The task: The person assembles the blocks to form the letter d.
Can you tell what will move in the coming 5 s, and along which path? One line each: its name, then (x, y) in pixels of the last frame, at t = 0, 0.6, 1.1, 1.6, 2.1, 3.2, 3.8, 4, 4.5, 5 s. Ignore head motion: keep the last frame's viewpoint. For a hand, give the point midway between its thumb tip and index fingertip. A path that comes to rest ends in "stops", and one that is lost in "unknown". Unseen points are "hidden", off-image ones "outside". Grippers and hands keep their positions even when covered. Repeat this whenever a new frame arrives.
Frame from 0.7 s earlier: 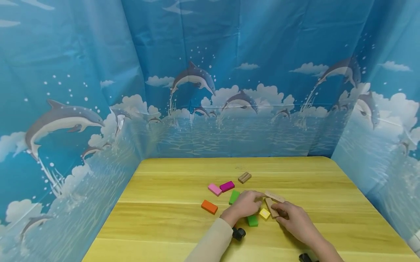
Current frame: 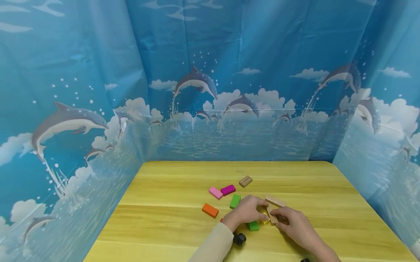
yellow square block: (265, 218) (259, 217) stops
left hand: (275, 210) (269, 213) (271, 215) (271, 215) (270, 212) (280, 235) stops
right hand: (279, 219) (273, 222) (272, 222) (271, 222) (276, 217) (284, 196) (279, 198) (279, 200) (280, 201) (277, 198)

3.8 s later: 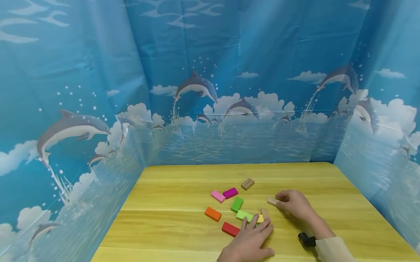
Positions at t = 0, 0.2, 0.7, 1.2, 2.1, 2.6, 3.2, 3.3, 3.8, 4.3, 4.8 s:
pale wooden block: (274, 202) (274, 202) (275, 203) (275, 203) (272, 202) (268, 199) (265, 199) (264, 199) stops
right hand: (281, 200) (281, 201) (282, 203) (279, 200) (274, 195) (273, 193) (271, 193) (270, 193) (267, 195) stops

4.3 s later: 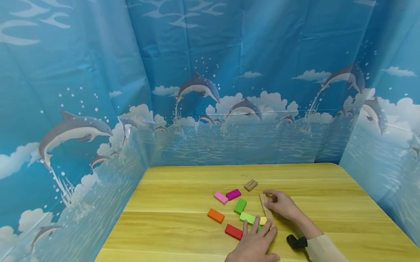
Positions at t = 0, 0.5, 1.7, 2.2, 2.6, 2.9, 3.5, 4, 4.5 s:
right hand: (270, 197) (271, 198) (270, 190) (261, 183) stops

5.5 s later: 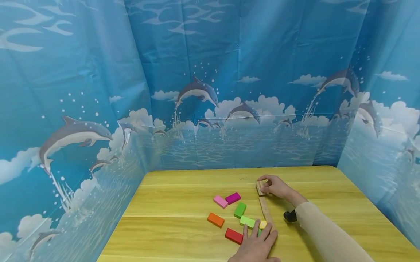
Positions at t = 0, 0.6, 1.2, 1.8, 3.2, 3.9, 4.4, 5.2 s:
right hand: (266, 184) (265, 187) (265, 188) (265, 188) (251, 186) (243, 194) stops

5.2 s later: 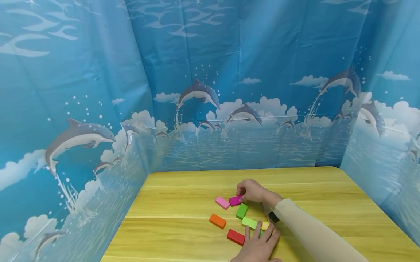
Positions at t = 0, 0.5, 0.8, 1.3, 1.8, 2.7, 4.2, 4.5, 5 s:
magenta block: (236, 200) (236, 201) (237, 200) (239, 193) (243, 187) (253, 179) (260, 181) stops
right hand: (245, 198) (242, 197) (240, 196) (242, 192) (247, 187) (257, 178) (266, 179) stops

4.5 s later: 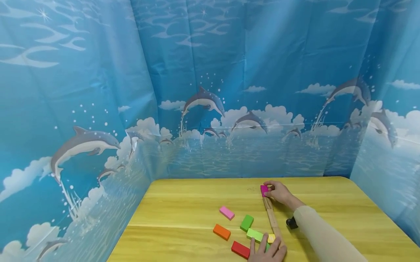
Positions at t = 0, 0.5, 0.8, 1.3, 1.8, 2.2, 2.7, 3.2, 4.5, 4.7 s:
left hand: (298, 259) (299, 259) (299, 259) (298, 260) (298, 260) (296, 257) (280, 238) (260, 220) (256, 219) (256, 220)
right hand: (271, 188) (271, 189) (271, 189) (271, 190) (271, 190) (272, 192) (271, 198) (275, 213) (280, 231) (280, 231)

